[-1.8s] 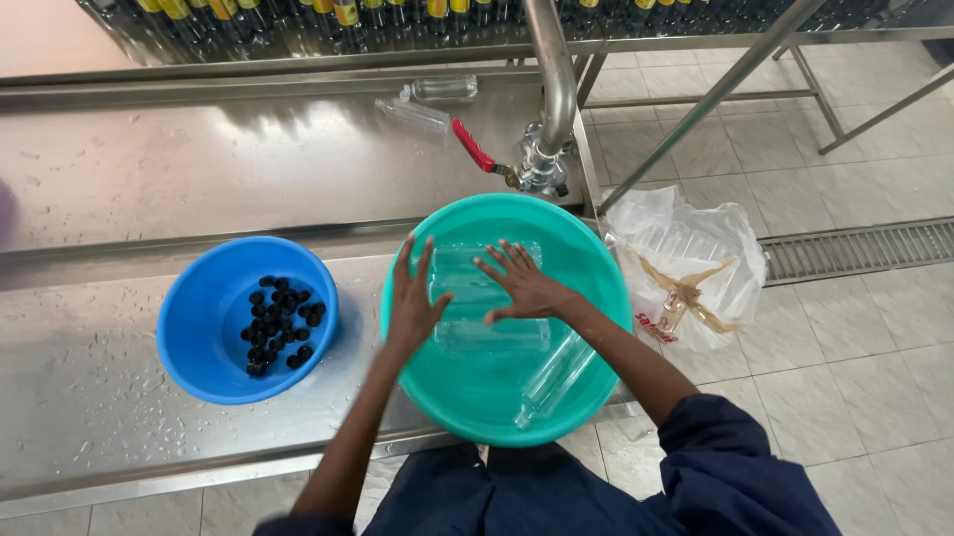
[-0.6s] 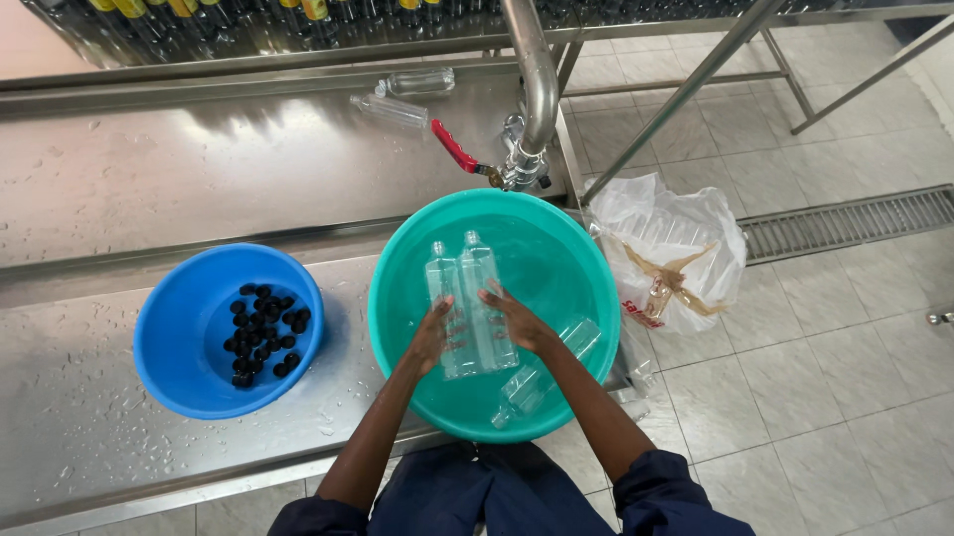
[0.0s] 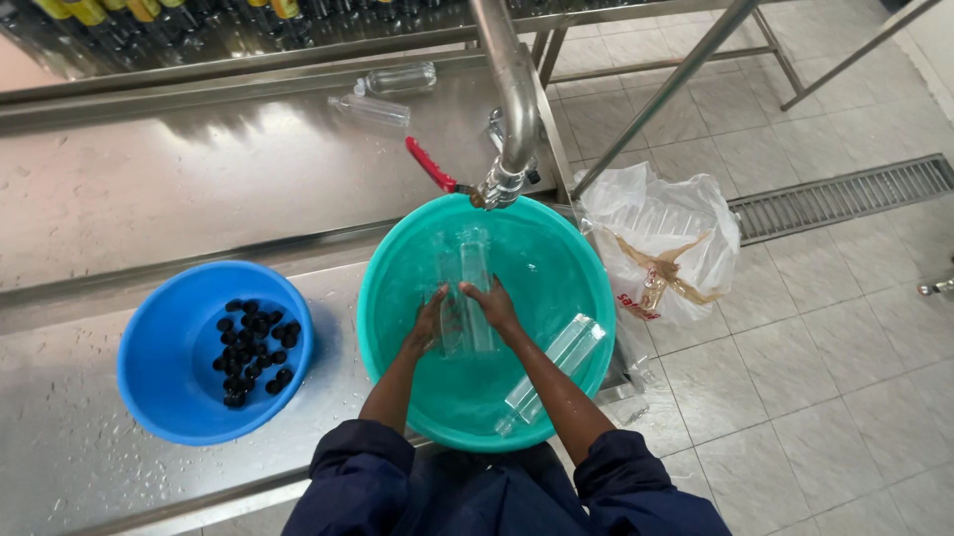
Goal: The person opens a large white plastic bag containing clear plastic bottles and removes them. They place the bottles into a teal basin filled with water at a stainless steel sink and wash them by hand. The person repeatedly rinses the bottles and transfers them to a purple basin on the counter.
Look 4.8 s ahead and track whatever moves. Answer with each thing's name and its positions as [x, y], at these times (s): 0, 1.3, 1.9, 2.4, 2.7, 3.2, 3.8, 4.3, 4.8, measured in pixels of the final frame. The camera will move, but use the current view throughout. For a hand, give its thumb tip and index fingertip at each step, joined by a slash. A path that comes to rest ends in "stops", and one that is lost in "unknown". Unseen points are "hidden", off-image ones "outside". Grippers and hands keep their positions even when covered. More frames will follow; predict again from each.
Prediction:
left hand: [451, 293]/[457, 280] [437, 278]/[462, 276] [437, 278]/[452, 281] [435, 270]/[454, 272] [436, 273]/[448, 273] [448, 274]/[437, 271] stops
right hand: [445, 282]/[477, 276] [449, 284]/[501, 267] [446, 284]/[499, 262] [446, 284]/[499, 256] [447, 284]/[499, 255] [448, 289]/[497, 259] [444, 296]/[496, 266] stops

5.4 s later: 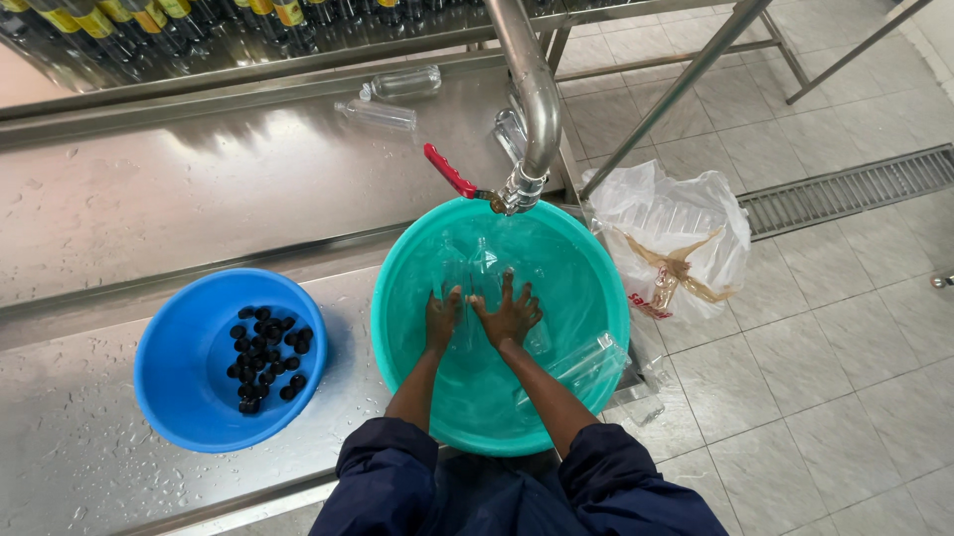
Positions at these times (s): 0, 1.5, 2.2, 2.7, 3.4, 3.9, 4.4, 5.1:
bunch of clear plastic bottles: [479, 295] [487, 313] [491, 329] [503, 390] [513, 410] [525, 406] [509, 399] [474, 455]
left hand: [459, 278]/[452, 274] [451, 300]/[473, 303] [479, 337]/[488, 316] [489, 392]/[486, 349] [485, 370]/[499, 376] [496, 382]/[501, 368] [483, 389]/[497, 389] [431, 437]/[438, 412]
right hand: [468, 297]/[512, 269] [518, 300]/[509, 293] [535, 318]/[501, 320] [540, 353]/[503, 355] [548, 361]/[532, 384] [566, 371]/[524, 378] [555, 377]/[536, 379] [532, 454]/[526, 422]

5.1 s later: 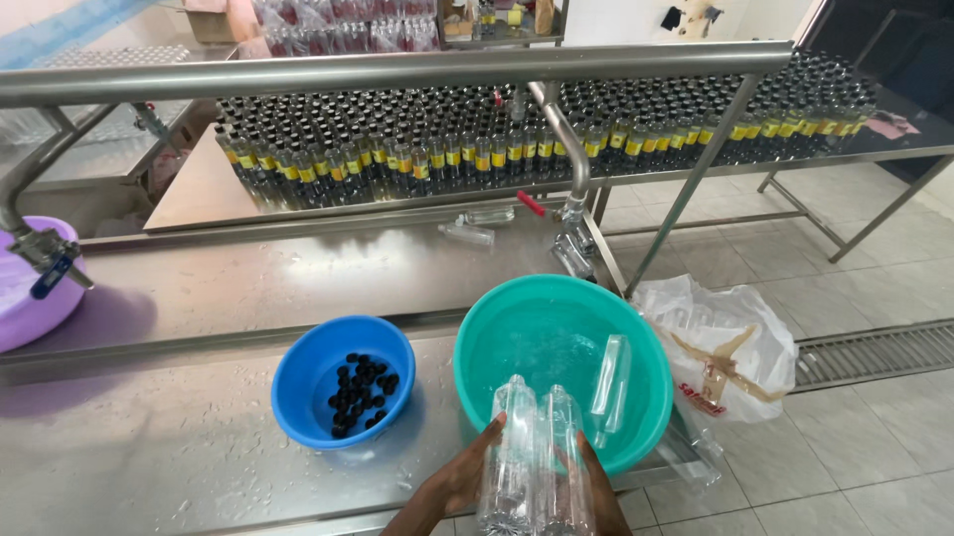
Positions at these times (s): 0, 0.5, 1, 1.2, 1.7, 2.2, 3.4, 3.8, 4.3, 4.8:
bunch of clear plastic bottles: [532, 465] [532, 469] [544, 435] [540, 430] [507, 415] [217, 452] outside hidden hidden hidden
left hand: [499, 423]/[501, 437] [497, 411]/[504, 423] [530, 367]/[525, 389] [527, 366]/[528, 381] [466, 361]/[496, 361] [168, 456]/[209, 443] [7, 466]/[52, 454] [242, 451]/[280, 449] [469, 487]/[489, 480] [577, 406]/[629, 398]
right hand: [583, 444]/[579, 444] [586, 443]/[591, 440] [553, 491]/[594, 416] [562, 463]/[580, 421] [560, 396]/[540, 416] [240, 420]/[239, 437] [114, 385]/[106, 398] [340, 475]/[348, 452] outside [716, 498]/[729, 492]

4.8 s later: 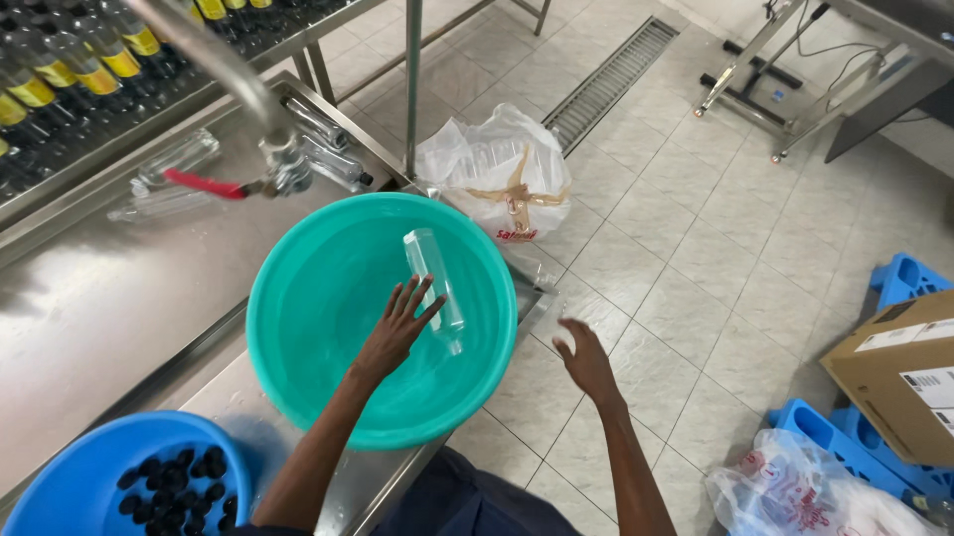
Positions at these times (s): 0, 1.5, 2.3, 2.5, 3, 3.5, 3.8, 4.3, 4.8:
clear plastic bottle: [434, 286] [417, 282] [360, 326] [360, 326] [366, 299] [350, 309] [353, 320] [361, 313] [366, 307]
clear plastic bottle: hidden [476, 361] [374, 358] [352, 361] [346, 340] [347, 340] [332, 356] [344, 339] [344, 334]
clear plastic bottle: hidden [510, 195] [348, 253] [361, 251] [347, 250] [362, 242] [375, 223] stops
left hand: [405, 340]/[447, 306] [519, 353]/[497, 341] [373, 356]/[386, 363] [356, 361]/[365, 363] [333, 347]/[350, 336] [359, 322]/[352, 351] [345, 334]/[330, 371] [330, 354]/[344, 359] [369, 324]/[348, 353]
right hand: [553, 341]/[558, 324] [448, 330]/[424, 351] [282, 305]/[285, 295] [362, 280]/[352, 251] [374, 289]/[364, 282] [379, 349]/[370, 289] [364, 352]/[371, 303] [371, 338]/[370, 286] [368, 335]/[375, 284]

